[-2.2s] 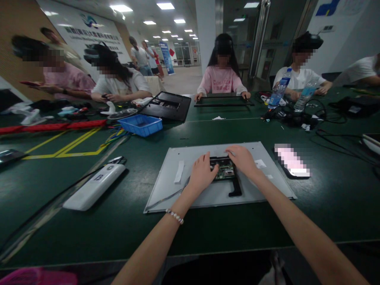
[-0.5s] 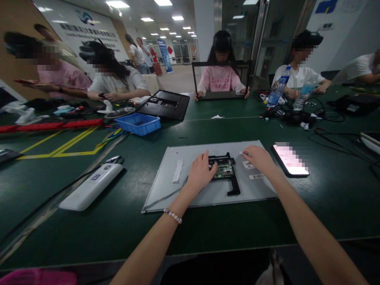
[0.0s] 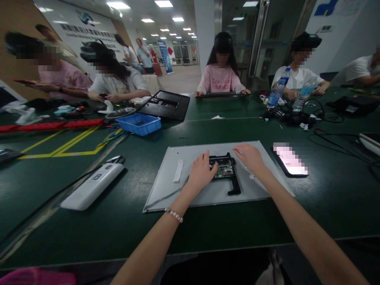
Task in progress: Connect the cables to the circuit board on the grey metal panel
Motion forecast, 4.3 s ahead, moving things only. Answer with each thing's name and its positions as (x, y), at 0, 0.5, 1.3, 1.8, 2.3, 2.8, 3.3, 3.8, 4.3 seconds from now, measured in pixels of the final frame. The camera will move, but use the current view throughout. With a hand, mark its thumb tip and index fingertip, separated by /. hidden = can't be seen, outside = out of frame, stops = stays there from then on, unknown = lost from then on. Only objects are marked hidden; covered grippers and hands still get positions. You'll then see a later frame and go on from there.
left hand: (216, 164)/(210, 152) (216, 164)/(209, 152) (216, 164)/(210, 152) (216, 163)/(210, 152) (200, 156)/(197, 147) (181, 162)/(184, 160) (188, 156)/(189, 152) (218, 177)/(215, 152) (216, 181)/(215, 152)
right hand: (236, 151)/(233, 151) (226, 156)/(224, 159) (226, 156)/(223, 158) (246, 152)/(240, 152) (248, 153)/(244, 151) (256, 161)/(250, 159) (245, 155)/(242, 150) (243, 152)/(240, 152) (236, 150)/(232, 148)

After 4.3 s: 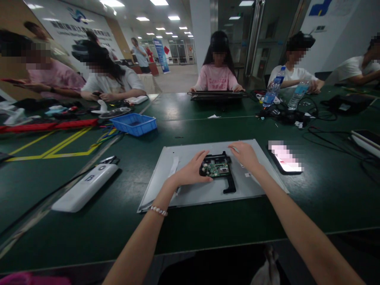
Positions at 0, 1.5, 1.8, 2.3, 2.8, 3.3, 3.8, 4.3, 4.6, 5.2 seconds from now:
long white tape strip: (174, 166) (174, 166) (174, 166) (174, 166) (174, 166) (174, 166) (174, 166) (172, 170) (171, 172) (168, 152)
small white tape square: (229, 149) (212, 152) (208, 154) stops
short white tape strip: hidden hidden hidden (248, 160) (234, 167) (231, 169) stops
left hand: (210, 180)/(210, 151) (211, 182)/(208, 151) (211, 182)/(208, 151) (223, 185)/(227, 162) (222, 179)/(229, 168) (226, 180)/(231, 164) (225, 179)/(231, 171) (204, 160)/(206, 150) (180, 158)/(181, 150) (173, 148)/(173, 147)
right hand: (231, 149)/(227, 148) (216, 150)/(211, 150) (243, 156)/(238, 152) (250, 159)/(248, 158) (238, 166)/(234, 165) (235, 167)/(232, 167) (234, 170)/(231, 169) (236, 166)/(233, 167) (236, 168)/(232, 169) (233, 165)/(227, 165)

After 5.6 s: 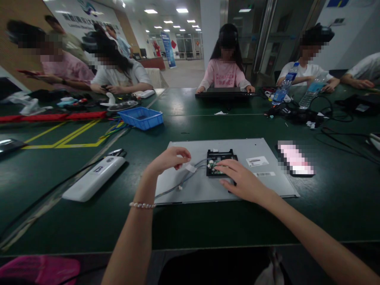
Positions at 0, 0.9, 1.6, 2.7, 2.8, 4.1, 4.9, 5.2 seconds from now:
long white tape strip: (190, 168) (189, 172) (195, 177) (191, 173) (191, 173) (185, 164) stops
small white tape square: (216, 150) (216, 150) (216, 150) (216, 150) (216, 150) (216, 150) (213, 151) (227, 151)
short white tape strip: (239, 168) (239, 169) (239, 169) hidden hidden (244, 156) (248, 149) (248, 149)
left hand: (191, 161)/(191, 160) (190, 159)/(190, 155) (194, 177)/(191, 174) (187, 156)/(184, 162) (190, 158)/(186, 163) (183, 155)/(186, 157) (181, 154)/(186, 149) (182, 153)/(187, 150)
right hand: (223, 182)/(214, 169) (198, 202)/(195, 187) (199, 205)/(196, 193) (217, 180)/(209, 176) (225, 169)/(217, 166) (246, 161)/(244, 157) (215, 151)/(215, 145) (216, 147)/(216, 143)

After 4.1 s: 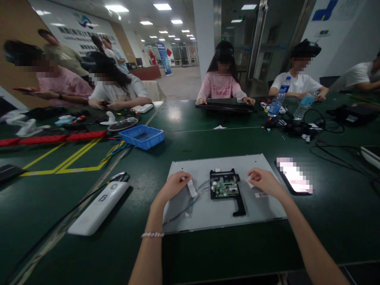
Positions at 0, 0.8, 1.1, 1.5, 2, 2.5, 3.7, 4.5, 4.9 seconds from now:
long white tape strip: (192, 188) (192, 185) (192, 186) (194, 190) (192, 185) (190, 180) stops
small white tape square: (217, 170) (218, 171) (231, 170) (246, 169) (247, 170) (247, 170) (246, 176) hidden hidden
left hand: (190, 178)/(193, 180) (188, 177)/(192, 172) (189, 176)/(193, 172) (197, 176)/(201, 171) (218, 191)/(218, 172) (221, 196)/(221, 175) stops
right hand: (251, 181)/(248, 177) (221, 175)/(220, 167) (222, 170)/(221, 165) (254, 173)/(246, 171) (258, 179)/(252, 172) (256, 174)/(252, 167) (251, 177)/(247, 176) (234, 170)/(230, 169) (229, 171)/(226, 172)

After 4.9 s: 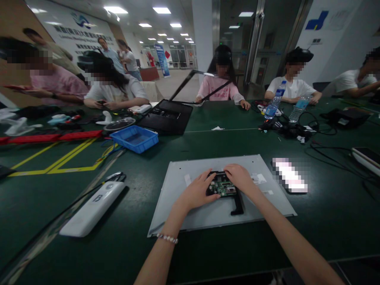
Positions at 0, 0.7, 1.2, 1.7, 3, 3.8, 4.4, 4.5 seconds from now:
short white tape strip: (251, 180) (251, 180) (251, 180) (251, 180) (251, 180) (252, 183) (243, 188) (243, 190)
left hand: (219, 197)/(218, 174) (219, 196)/(218, 174) (220, 196)/(218, 174) (220, 196)/(218, 174) (219, 198)/(218, 175) (220, 198)/(219, 176) (222, 196)/(223, 175) (226, 195)/(228, 177)
right hand: (227, 171)/(224, 172) (228, 172)/(222, 171) (228, 172)/(222, 171) (227, 171)/(223, 170) (252, 177)/(250, 173) (258, 182)/(253, 180) (245, 186)/(242, 184) (245, 186)/(241, 185)

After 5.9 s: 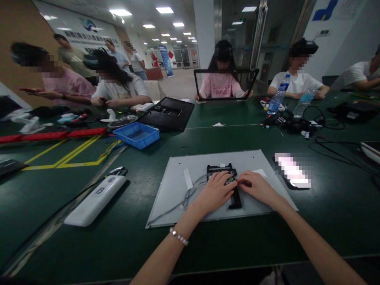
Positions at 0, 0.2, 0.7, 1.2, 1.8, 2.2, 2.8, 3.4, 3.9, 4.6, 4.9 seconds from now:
small white tape square: (223, 165) (223, 165) (223, 165) (226, 162) (231, 159) stops
short white tape strip: (236, 181) (236, 181) (235, 180) (237, 180) (251, 173) stops
left hand: (233, 191)/(238, 185) (233, 191)/(238, 185) (233, 191)/(238, 184) (225, 171)/(228, 165) (224, 156)/(224, 158) (236, 157)/(234, 150) (180, 164)/(182, 158) (184, 173)/(187, 170) (182, 170)/(186, 167) (189, 168)/(190, 158) (196, 168)/(194, 158)
right hand: (242, 185)/(237, 186) (242, 184)/(238, 185) (240, 183)/(236, 180) (240, 185)/(237, 180) (258, 172)/(257, 172) (258, 170)/(256, 170) (257, 174)/(253, 170) (258, 173)/(254, 172) (259, 171)/(255, 171) (255, 172)/(250, 170) (254, 173)/(250, 171)

